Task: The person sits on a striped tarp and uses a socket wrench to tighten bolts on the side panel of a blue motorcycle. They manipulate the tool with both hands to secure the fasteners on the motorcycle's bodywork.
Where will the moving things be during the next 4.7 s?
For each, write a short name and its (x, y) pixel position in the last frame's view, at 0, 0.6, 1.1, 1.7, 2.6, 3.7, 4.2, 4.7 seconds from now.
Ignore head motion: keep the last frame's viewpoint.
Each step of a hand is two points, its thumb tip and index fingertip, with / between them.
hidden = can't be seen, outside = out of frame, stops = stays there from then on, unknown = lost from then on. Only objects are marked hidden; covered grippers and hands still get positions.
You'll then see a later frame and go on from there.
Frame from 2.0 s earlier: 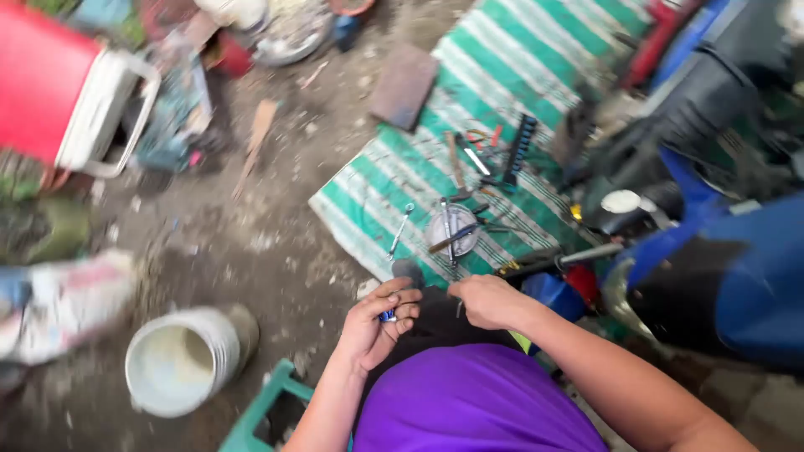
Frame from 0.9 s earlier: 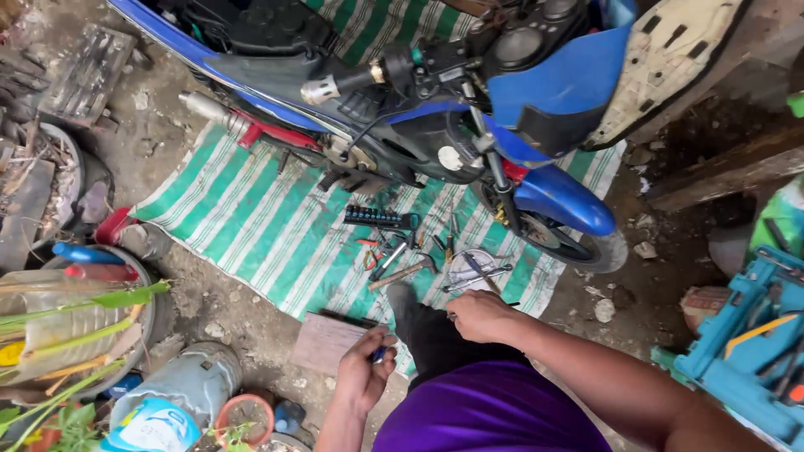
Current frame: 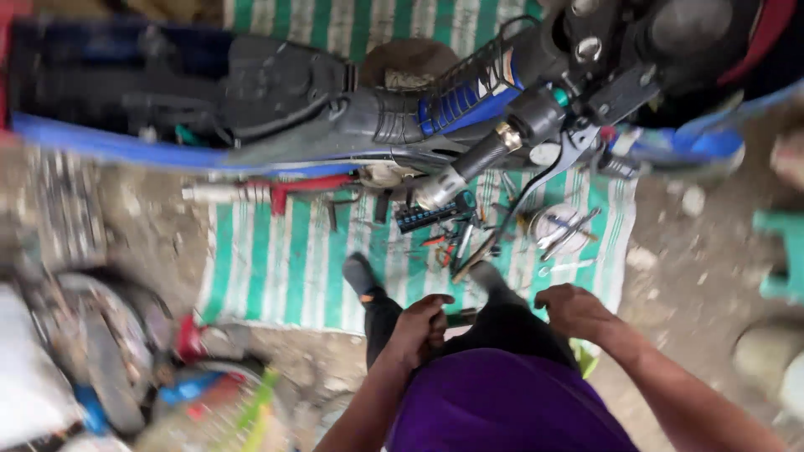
L-shaped hex key: hidden hidden (471, 380) (464, 349) (471, 292) hidden hidden hidden
motorcycle handlebar: (572, 75) (572, 75) (610, 53) outside hidden hidden hidden hidden
left hand: (440, 303)/(454, 301) (397, 197)/(398, 192) (504, 210)/(475, 231) outside/(770, 218) (357, 257)/(357, 265) unknown
right hand: (547, 303)/(537, 306) (460, 423)/(439, 408) (490, 385)/(468, 374) (480, 339)/(467, 358) (476, 281)/(466, 284) (447, 247)/(441, 251) (440, 257)/(434, 262) (440, 225)/(427, 223)

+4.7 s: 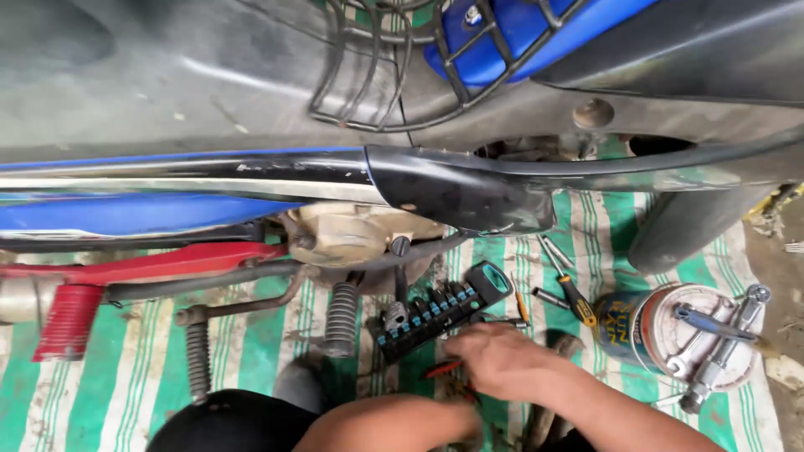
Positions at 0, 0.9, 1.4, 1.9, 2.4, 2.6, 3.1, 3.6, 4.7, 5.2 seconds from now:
L-shaped hex key: hidden (587, 301) (559, 336) (581, 331) (559, 334) (560, 309) (556, 281) (549, 279) (537, 285) (536, 282)
bolt with blue washer: hidden (475, 299) (487, 318) (518, 323) (502, 334) (531, 316) (528, 292) (526, 291) (514, 300) (513, 297)
bolt with blue washer: hidden (487, 299) (504, 318) (513, 313) (490, 310) (481, 310) (468, 289) (471, 286) hidden (464, 286)
left hand: outside (510, 268)/(535, 298) (505, 246)/(556, 300) (536, 324)/(582, 306) (515, 332)/(562, 320) (502, 318)/(546, 300) (486, 283)/(511, 287) (489, 274)/(515, 273) (479, 287)/(498, 287) (488, 272)/(500, 271)
right hand: (478, 366)/(443, 359) (579, 311)/(571, 318) (524, 348)/(527, 333) (548, 345)/(553, 316) (516, 346)/(522, 328) (533, 326)/(541, 313) (541, 304)/(544, 291) (537, 303)/(539, 290) (523, 310)/(526, 298) (523, 306)/(528, 297)

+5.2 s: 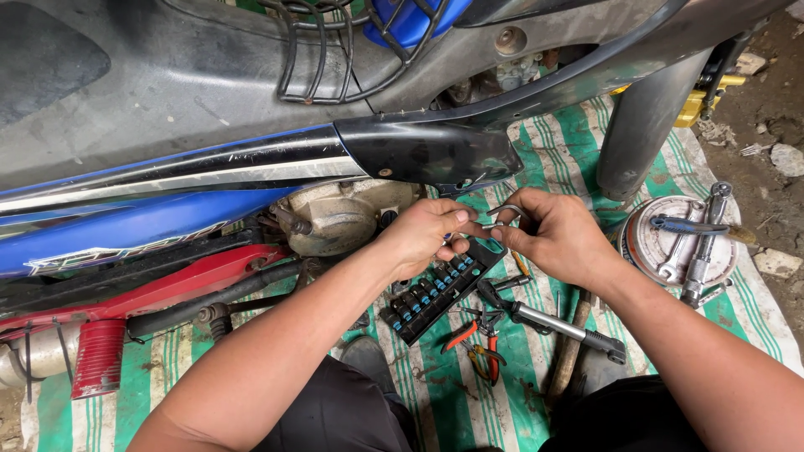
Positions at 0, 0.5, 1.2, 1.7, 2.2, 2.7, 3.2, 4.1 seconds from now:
L-shaped hex key: (506, 208) (510, 201) (517, 192) (514, 194) (516, 190) (516, 189) (516, 197) (524, 187)
bolt with blue washer: (490, 227) (485, 214) (485, 211) (487, 213) (485, 210) (487, 207) (490, 220) (445, 172)
left hand: (465, 217)/(477, 216) (477, 210)/(482, 204) (477, 208)/(486, 202) (482, 212)/(483, 207) (476, 208)/(479, 202) (483, 211)/(483, 199) (486, 221)/(489, 213) (438, 166)/(438, 174)
right hand: (500, 233)/(503, 223) (496, 228)/(497, 225) (497, 213)/(498, 215) (496, 220)/(500, 218) (496, 211)/(497, 211) (494, 213)/(497, 210) (481, 231)/(490, 209) (569, 193)/(554, 186)

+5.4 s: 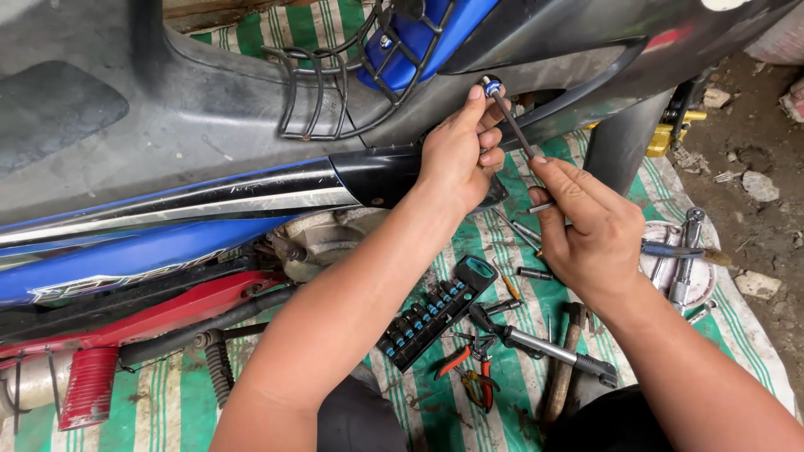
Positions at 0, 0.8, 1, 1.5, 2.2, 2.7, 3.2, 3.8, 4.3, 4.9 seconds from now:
left hand: (473, 87)/(501, 89) (487, 82)/(505, 103) (487, 86)/(508, 114) (522, 140)/(541, 134) (525, 127)/(520, 141) (518, 120)/(521, 135) (522, 118)/(533, 135) (522, 127)/(517, 147) (522, 132)/(526, 142) (520, 129)/(538, 132)
right hand: (537, 185)/(533, 165) (542, 180)/(537, 161) (542, 180)/(543, 157) (529, 183)/(544, 157) (535, 201)/(547, 167) (584, 165)/(580, 138) (566, 190)/(563, 154) (549, 187)/(548, 175) (575, 174)/(568, 158) (557, 178)/(548, 165)

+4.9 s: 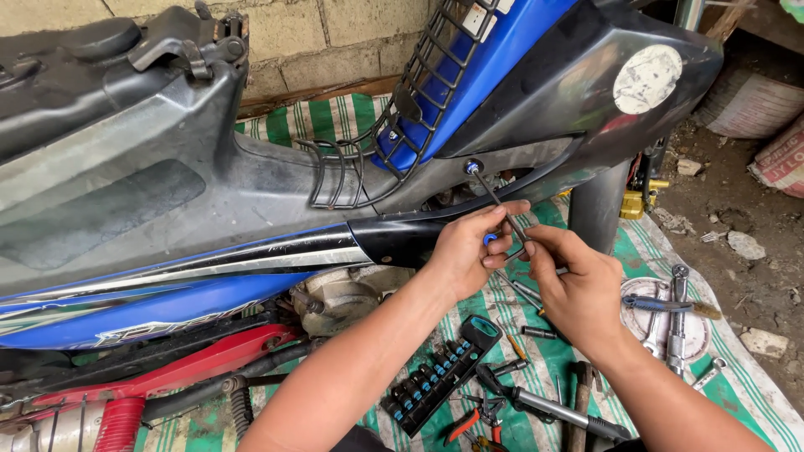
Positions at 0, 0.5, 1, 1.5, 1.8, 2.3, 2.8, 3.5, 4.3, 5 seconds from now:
left hand: (506, 205)/(522, 206) (507, 201)/(515, 210) (507, 199)/(516, 210) (507, 195)/(498, 218) (503, 191)/(513, 210) (509, 197)/(504, 218) (510, 195)/(494, 221) (508, 196)/(516, 211) (509, 201)/(523, 209) (505, 196)/(503, 215)
right hand: (539, 243)/(530, 233) (527, 244)/(532, 228) (547, 236)/(548, 209) (523, 246)/(524, 234) (533, 244)/(532, 217) (539, 253)/(554, 210) (517, 247)/(520, 232) (543, 238)/(559, 228) (546, 235)/(526, 245) (508, 253)/(529, 249)

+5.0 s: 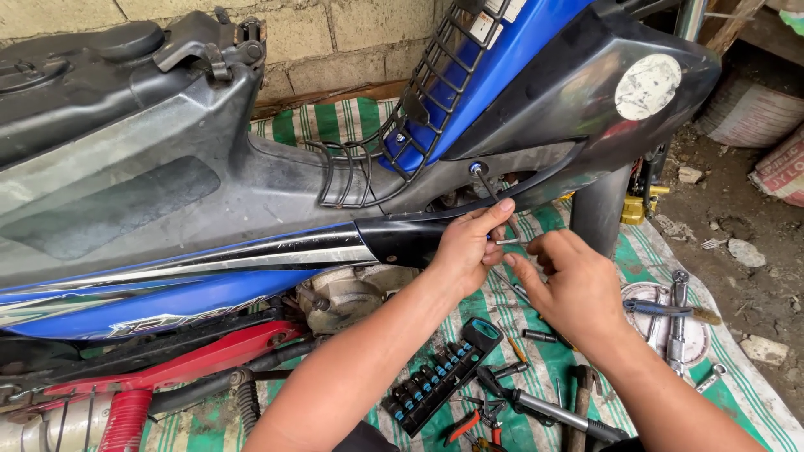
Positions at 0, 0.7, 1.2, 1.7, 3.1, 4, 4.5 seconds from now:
right hand: (512, 256)/(533, 252) (551, 232)/(523, 253) (510, 256)/(534, 252) (518, 239)/(524, 238) (545, 227)/(531, 241) (524, 236)/(524, 243) (527, 248)/(556, 216)

